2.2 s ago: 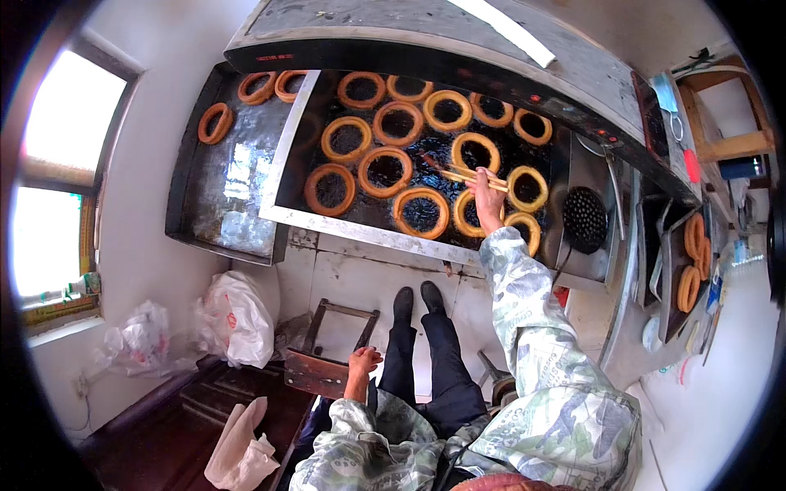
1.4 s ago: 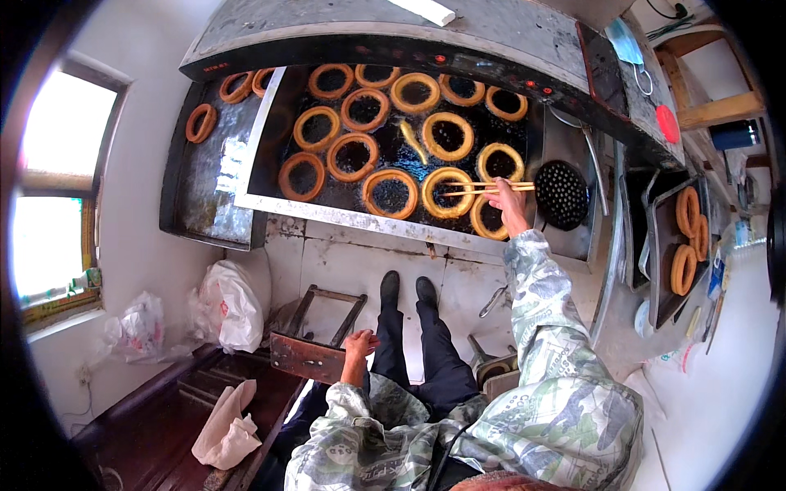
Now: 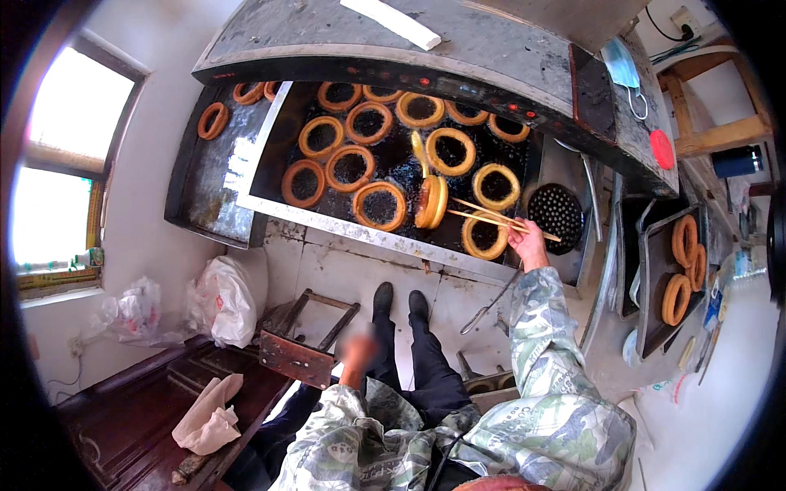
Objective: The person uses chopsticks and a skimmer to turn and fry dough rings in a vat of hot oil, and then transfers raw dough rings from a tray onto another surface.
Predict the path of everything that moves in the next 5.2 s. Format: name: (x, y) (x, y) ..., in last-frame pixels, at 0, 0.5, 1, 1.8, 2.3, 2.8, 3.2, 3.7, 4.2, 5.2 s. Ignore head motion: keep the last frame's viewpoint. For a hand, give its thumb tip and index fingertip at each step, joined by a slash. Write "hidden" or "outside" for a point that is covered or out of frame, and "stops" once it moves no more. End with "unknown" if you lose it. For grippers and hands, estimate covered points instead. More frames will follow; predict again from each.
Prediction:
long wooden chopsticks: (504, 221) (524, 200) (533, 204) (578, 261) (525, 222) (516, 200) (515, 200) (537, 221) (526, 220) (515, 246)
black perforated skimmer: (554, 218) (554, 218) (554, 218) (552, 216) (471, 143) (471, 151) (474, 157) (501, 156) (499, 153) (492, 172)
fried dough ring: (496, 187) (496, 187) (496, 187) (496, 187) (496, 187) (496, 187) (495, 174) (505, 178) (514, 127) (514, 127)
left hand: (370, 338)/(372, 338) (370, 334)/(373, 334) (361, 329)/(363, 329) (475, 308)/(476, 307) (393, 229)/(391, 225) (394, 202)/(392, 197) (395, 202)/(391, 199) (399, 212)/(396, 208) (403, 202)/(401, 201) (380, 211)/(378, 210)
right hand: (527, 219)/(517, 218) (537, 196)/(529, 193) (539, 199)/(534, 196) (593, 274)/(587, 263) (534, 219)/(529, 216) (524, 199)/(522, 197) (525, 202)/(521, 199) (549, 222)/(545, 218) (529, 215)/(529, 211) (524, 241)/(521, 239)

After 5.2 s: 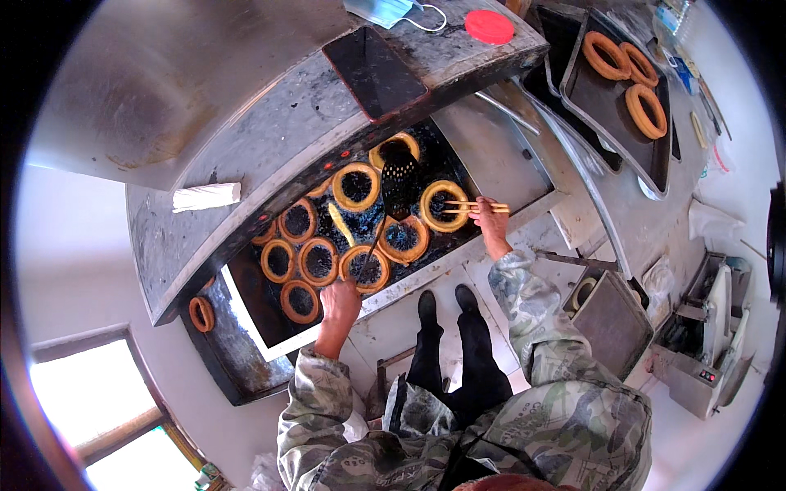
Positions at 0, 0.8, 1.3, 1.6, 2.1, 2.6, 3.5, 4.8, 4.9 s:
long wooden chopsticks: (476, 207) (474, 196) (500, 210) (541, 199) (525, 200) (525, 206) (521, 176) (303, 222) (303, 221)
black perforated skimmer: (399, 180) (387, 175) (404, 178) (432, 176) (478, 160) (485, 160) (388, 204) (253, 308) (250, 305)
fried dough ring: (443, 206) (413, 191) (422, 193) stops
left hand: (353, 288)/(351, 287) (345, 301)/(345, 297) (381, 313)/(381, 308) (432, 312)/(434, 308) (509, 280)/(501, 273) (506, 289)/(489, 278) (459, 329)/(456, 321) (354, 365)/(353, 367) (351, 363)/(350, 365)
right hand: (479, 198)/(476, 197) (485, 190)/(480, 189) (510, 203)/(503, 200) (562, 200)/(549, 194) (532, 217)/(528, 206) (526, 222)/(521, 212) (539, 176)/(526, 164) (306, 198)/(308, 198) (309, 196)/(311, 198)

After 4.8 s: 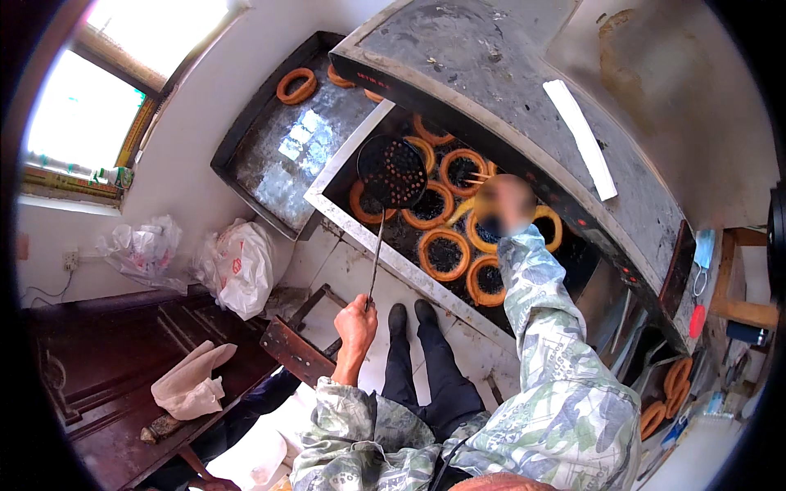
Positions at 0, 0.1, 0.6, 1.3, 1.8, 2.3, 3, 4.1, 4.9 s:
long wooden chopsticks: (480, 179) (477, 175) (480, 178) (485, 186) (522, 218) (556, 311) (578, 351) (553, 330) (563, 371)
black perforated skimmer: (392, 172) (394, 167) (398, 154) (420, 157) (415, 155) (467, 190) (526, 261) (492, 297) (541, 308)
left hand: (372, 304)/(368, 303) (373, 301)/(369, 300) (371, 282)/(367, 280) (377, 260)/(376, 259) (365, 266)/(362, 265) (393, 310)/(392, 304) (446, 365)/(449, 356) (430, 396)/(434, 386) (457, 389)/(457, 382)
right hand: (509, 177)/(505, 177) (508, 177)/(504, 177) (520, 203)/(513, 200) (521, 191)/(514, 189) (535, 217)/(530, 211) (570, 320)/(566, 310) (592, 366)/(588, 354) (558, 329)/(557, 317) (573, 380)/(572, 368)

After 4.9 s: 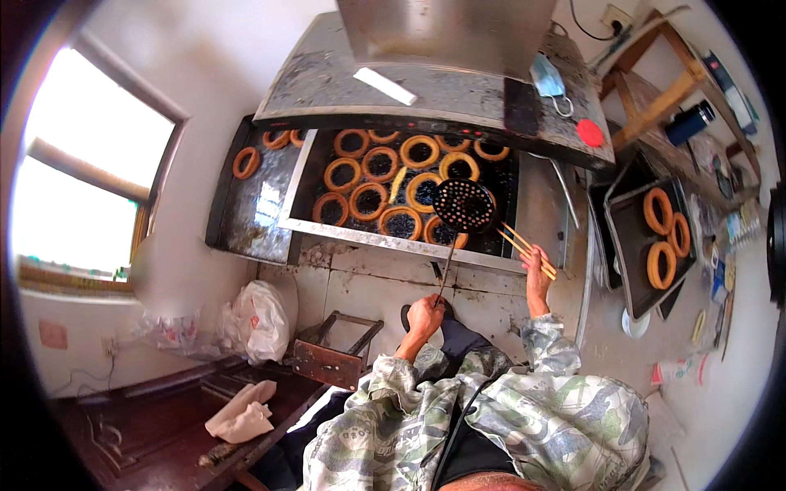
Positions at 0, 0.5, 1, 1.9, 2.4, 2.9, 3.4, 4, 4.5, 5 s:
long wooden chopsticks: (526, 250) (543, 257) (560, 274) (553, 249) (506, 228) (459, 218) (394, 196) (375, 187) (359, 194) (361, 190)
black perforated skimmer: (464, 206) (483, 205) (516, 217) (531, 204) stops
left hand: (442, 305)/(441, 302) (450, 302)/(450, 298) (471, 303)/(470, 300) (497, 300)/(491, 286) (407, 302)/(398, 296) (356, 334)/(351, 333) (355, 350)/(353, 349) (376, 370)/(374, 371) (379, 368)/(378, 369) (378, 362)/(378, 362)
right hand: (537, 251)/(534, 246) (554, 260)/(550, 254) (568, 276)/(566, 270) (559, 251)/(556, 246) (520, 226)/(516, 222) (472, 212)/(469, 211) (397, 188)/(395, 188) (373, 181)/(372, 183) (355, 186)/(355, 191) (361, 182)/(359, 188)

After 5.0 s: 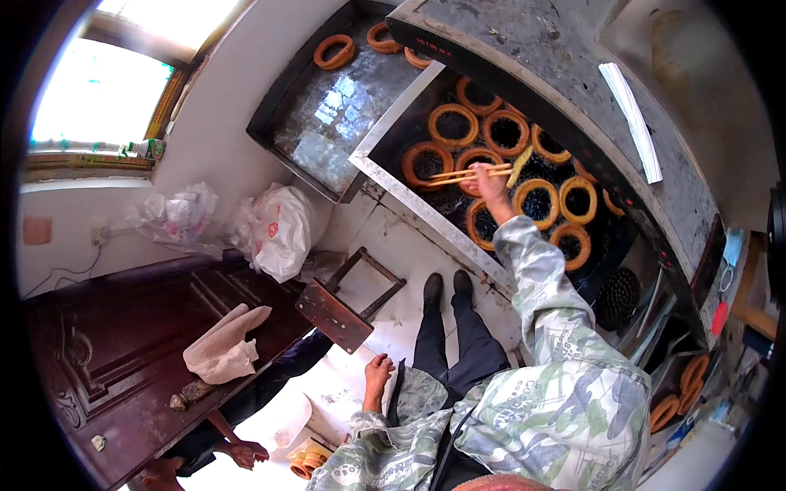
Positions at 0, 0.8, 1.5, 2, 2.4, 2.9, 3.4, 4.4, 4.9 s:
long wooden chopsticks: (470, 173) (471, 188) (454, 199) (477, 180) (478, 182) (460, 180) (497, 157) (491, 152) (513, 160)
left hand: (389, 360)/(388, 355) (392, 356)/(392, 352) (391, 354)/(391, 351) (389, 355)/(390, 352) (389, 354)/(390, 351) (383, 358)/(385, 355) (385, 353)/(387, 350) (384, 355)/(385, 352) (385, 344)/(386, 340)
right hand: (476, 164)/(469, 168) (473, 179)/(467, 180) (455, 193)/(452, 189) (487, 169)/(481, 172) (482, 173)/(478, 173) (468, 174)/(464, 172) (509, 157)/(503, 155) (513, 161)/(507, 157) (525, 155)/(521, 152)

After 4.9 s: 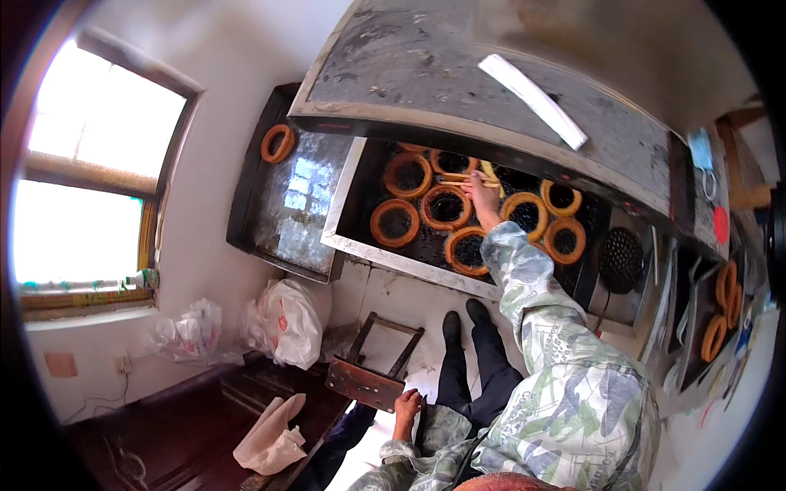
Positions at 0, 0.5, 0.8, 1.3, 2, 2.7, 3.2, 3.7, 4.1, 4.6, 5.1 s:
long wooden chopsticks: (468, 180) (557, 257) (619, 301) (603, 301) (602, 291) stops
empty grey baking tray: hidden hidden (571, 432) (571, 432) (571, 432) (571, 432) (564, 454) (552, 486) (571, 478) (595, 433) (629, 409)
left hand: (419, 392)/(419, 388) (407, 381)/(410, 380) (416, 373)/(417, 372) (446, 378)/(447, 376) (472, 357)/(471, 354) (520, 393)/(515, 390) (524, 404)/(521, 403) (500, 479)/(497, 480) (537, 481)/(533, 481) (584, 461)/(583, 455) (565, 466)/(562, 461)
right hand: (475, 172)/(471, 171) (571, 260)/(562, 248) (619, 310)/(622, 299) (597, 319)/(601, 308) (552, 430)/(562, 425) (483, 473)/(486, 472) (473, 479)/(472, 475) outside outside (565, 478)/(565, 476) (595, 443)/(593, 441)

